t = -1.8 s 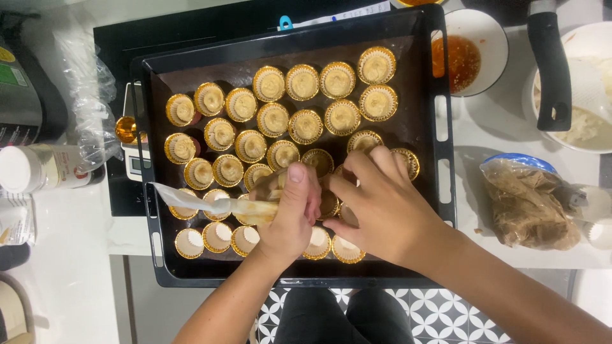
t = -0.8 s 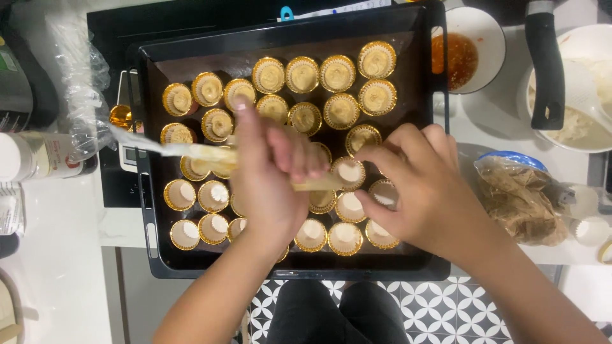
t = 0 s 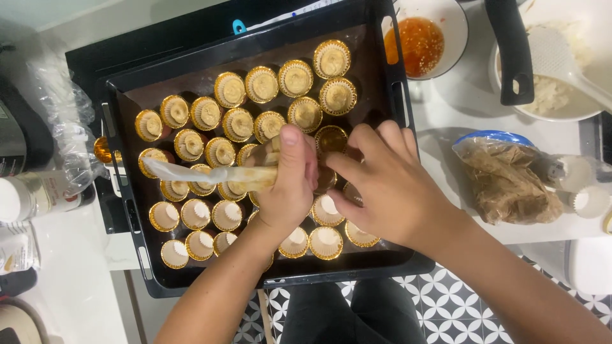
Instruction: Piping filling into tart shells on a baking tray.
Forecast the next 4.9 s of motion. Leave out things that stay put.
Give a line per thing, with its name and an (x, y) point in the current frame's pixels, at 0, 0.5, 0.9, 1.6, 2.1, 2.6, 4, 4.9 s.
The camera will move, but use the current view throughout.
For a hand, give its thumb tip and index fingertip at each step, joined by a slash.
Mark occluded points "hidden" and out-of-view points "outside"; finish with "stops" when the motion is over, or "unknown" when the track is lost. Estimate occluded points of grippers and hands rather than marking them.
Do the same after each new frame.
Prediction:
piping bag with tan filling: (253, 177) (249, 176) (224, 162) (302, 204) (325, 208) (321, 208) (309, 251) (312, 199)
left hand: (289, 129)/(309, 169) (283, 127)/(300, 172) (197, 110)/(246, 144) (353, 163)/(355, 193) (373, 167)/(368, 195) (367, 166)/(364, 195) (344, 216)/(339, 214) (327, 209)/(329, 187)
right hand: (332, 198)/(329, 164) (330, 198)/(325, 168) (330, 199)/(325, 171) (379, 222)/(387, 183) (381, 222)/(391, 188) (379, 223)/(389, 188) (354, 246)/(352, 215) (314, 204)/(307, 200)

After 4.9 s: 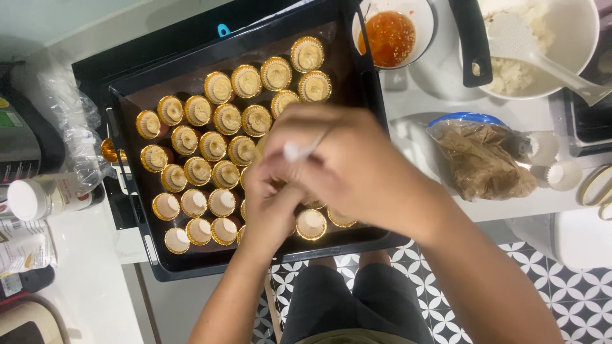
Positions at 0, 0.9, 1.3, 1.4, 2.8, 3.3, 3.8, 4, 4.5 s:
piping bag with tan filling: (285, 170) (164, 252) (253, 323) (259, 313) (278, 268) (276, 283) (261, 298) (223, 306) (175, 261)
left hand: (307, 183)/(307, 162) (218, 232)/(260, 216) (267, 292)/(277, 256) (271, 281)/(276, 259) (294, 235)/(302, 209) (297, 224)/(301, 215) (293, 222)/(298, 214) (291, 223)/(293, 206) (266, 216)/(269, 203)

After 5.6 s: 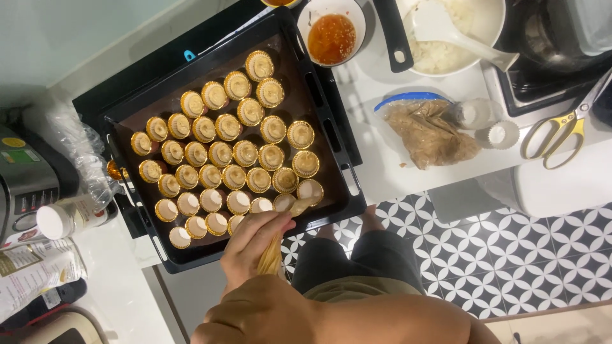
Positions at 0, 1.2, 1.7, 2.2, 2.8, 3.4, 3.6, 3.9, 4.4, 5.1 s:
piping bag with tan filling: (271, 258) (299, 251) (297, 258) (278, 261) (268, 285) (282, 283) (291, 273) (298, 266) (304, 265) (298, 263)
left hand: (287, 232)/(286, 211) (307, 197)/(311, 191) (310, 195)/(309, 196) (300, 199)/(295, 196) (280, 277)/(262, 266) (293, 238)/(291, 233) (301, 220)/(301, 219) (306, 211)/(311, 209) (312, 211)/(315, 201) (311, 204)/(310, 201)
right hand: outside/(237, 339) outside/(272, 331) outside/(251, 337) outside outside outside outside outside/(272, 339) outside/(280, 338) outside/(278, 339)

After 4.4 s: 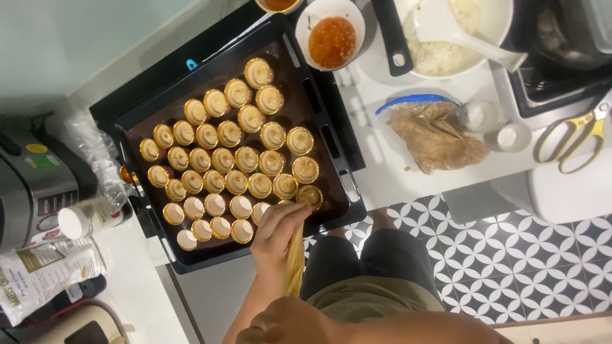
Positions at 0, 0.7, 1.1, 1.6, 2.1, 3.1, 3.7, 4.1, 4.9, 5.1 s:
piping bag with tan filling: (295, 269) (289, 267) (291, 270) (256, 279) (207, 311) outside outside outside hidden hidden
white trash bin lid: (574, 193) (574, 193) (574, 193) (574, 193) (574, 193) (574, 193) outside outside outside outside
left hand: (303, 216)/(305, 207) (303, 209)/(301, 206) (302, 209)/(300, 206) (289, 224)/(281, 218) (238, 291)/(233, 279) outside outside outside (603, 175)/(595, 177) outside
right hand: outside/(270, 341) outside/(269, 341) outside/(265, 343) outside (334, 294)/(336, 285) outside outside outside outside outside

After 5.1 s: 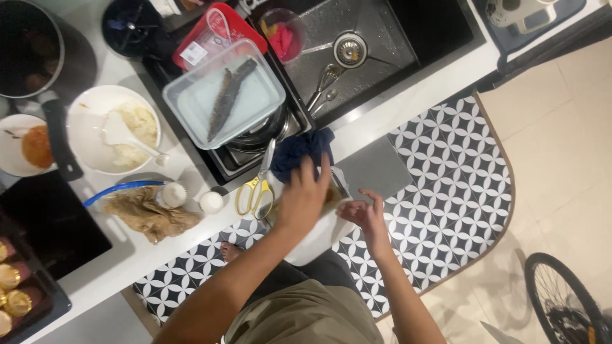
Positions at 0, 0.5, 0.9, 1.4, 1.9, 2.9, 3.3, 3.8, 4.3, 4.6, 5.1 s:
white trash bin lid: (318, 239) (317, 246) (317, 246) (337, 226) (303, 206) stops
dark blue cloth: (301, 153) (330, 145) (347, 162) (268, 223) (275, 216) (364, 177) (302, 150) (305, 171) stops
grey kitchen drawer: hidden hidden hidden hidden hidden hidden hidden (120, 278) (87, 299) (89, 324) outside
left hand: (315, 190)/(322, 165) (338, 172)/(324, 128) (350, 156)/(339, 141) (268, 221)/(268, 203) (277, 251)/(255, 208) (381, 255)/(355, 191) (167, 265)/(168, 260) (139, 301)/(111, 278) (116, 308)/(106, 284) (128, 315)/(125, 298) (150, 337)/(146, 322)
right hand: (370, 206)/(360, 191) (396, 196)/(362, 167) (346, 201)/(339, 194) (312, 242)/(301, 219) (295, 214)/(278, 185) (373, 181)/(364, 161) (293, 183)/(300, 143) (166, 299)/(158, 286) (162, 287)/(163, 272) (162, 291)/(172, 282) (166, 269)/(168, 256)

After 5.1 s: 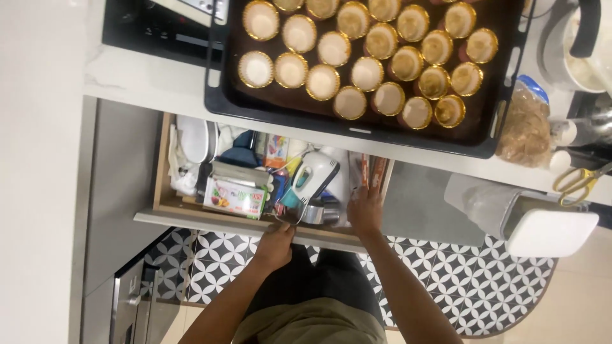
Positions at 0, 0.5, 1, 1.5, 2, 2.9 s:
white hand mixer: (314, 178) (299, 190) (272, 200) (272, 206) stops
clear empty piping bag: hidden hidden (327, 175) (322, 178) (322, 181) (349, 261)
left hand: (287, 244)/(292, 227) (323, 197)/(329, 164) (297, 197)/(298, 187) (322, 189)/(319, 191) (322, 201)/(321, 199) (308, 285)/(310, 281)
right hand: (351, 198)/(360, 188) (329, 192)/(323, 178) (331, 189)/(334, 189) (331, 182)/(334, 183) (327, 205)/(315, 184) (362, 198)/(340, 201)

